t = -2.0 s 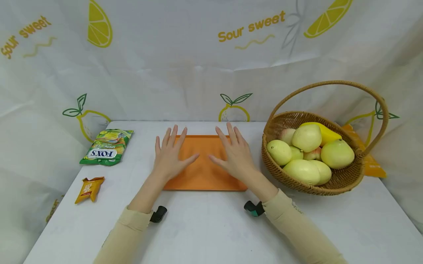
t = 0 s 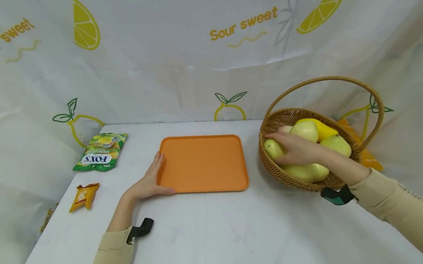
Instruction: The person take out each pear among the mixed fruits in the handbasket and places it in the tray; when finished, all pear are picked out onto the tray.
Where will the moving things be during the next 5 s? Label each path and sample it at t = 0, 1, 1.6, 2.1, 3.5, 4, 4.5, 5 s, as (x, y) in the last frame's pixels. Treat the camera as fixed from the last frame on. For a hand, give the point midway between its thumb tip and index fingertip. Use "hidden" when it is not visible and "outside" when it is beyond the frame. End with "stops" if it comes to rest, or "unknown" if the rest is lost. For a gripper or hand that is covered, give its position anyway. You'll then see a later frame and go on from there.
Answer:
pale yellow-green pear: (275, 148) (278, 144) (273, 134) (251, 135) (208, 148) (197, 148) (189, 147) (181, 145)
right hand: (274, 147) (280, 141) (277, 129) (255, 131) (213, 144) (201, 144) (192, 143) (184, 141)

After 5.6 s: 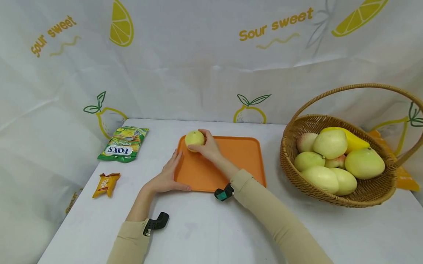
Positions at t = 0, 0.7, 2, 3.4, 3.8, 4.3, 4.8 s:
right hand: (199, 138) (201, 140) (225, 157) (259, 172) (289, 160) (324, 138) (335, 131)

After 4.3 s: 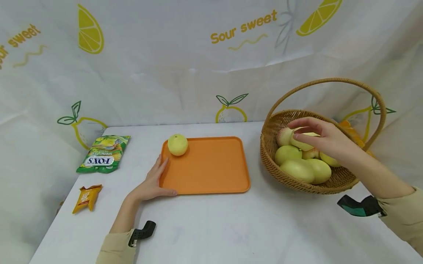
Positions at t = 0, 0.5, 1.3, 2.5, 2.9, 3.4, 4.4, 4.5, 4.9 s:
pale yellow-green pear: (305, 138) (305, 138) (304, 136) (298, 129) (290, 133) (275, 136) (238, 148) (235, 148) (225, 150)
right hand: (297, 131) (308, 124) (308, 130) (303, 124) (296, 127) (277, 133) (238, 147) (235, 147) (226, 149)

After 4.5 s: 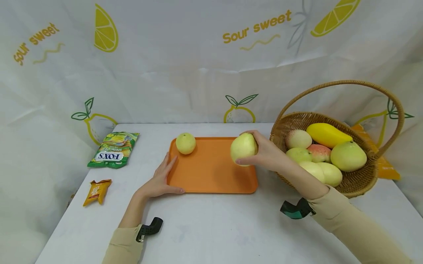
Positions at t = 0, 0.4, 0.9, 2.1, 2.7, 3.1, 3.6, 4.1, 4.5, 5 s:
pale yellow-green pear: (244, 149) (234, 151) (226, 149) (214, 145) stops
right hand: (244, 147) (235, 149) (227, 148) (217, 143) (216, 142) (217, 143) (222, 141) (225, 143) (230, 148) (239, 151)

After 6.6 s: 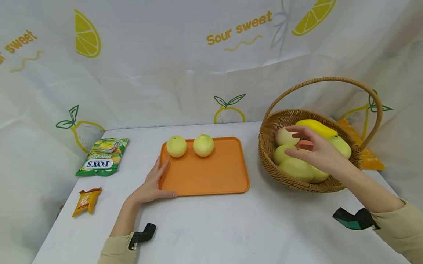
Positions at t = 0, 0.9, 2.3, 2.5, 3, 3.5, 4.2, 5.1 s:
pale green pear: (338, 150) (338, 150) (325, 146) (320, 146) (304, 144) (284, 143) (259, 145) (232, 153)
right hand: (292, 140) (327, 133) (329, 140) (322, 140) (308, 136) (288, 136) (260, 142) (233, 152)

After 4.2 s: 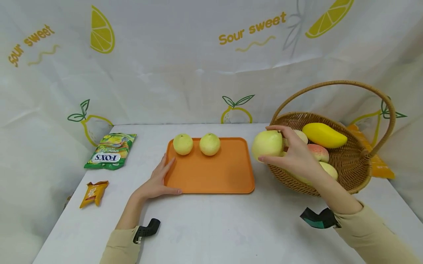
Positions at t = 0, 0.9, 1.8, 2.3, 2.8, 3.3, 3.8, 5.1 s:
pale green pear: (268, 147) (239, 153) (235, 151) (235, 147) stops
right hand: (268, 143) (240, 152) (237, 148) (239, 145) (237, 143) (239, 143) (239, 144) (249, 153)

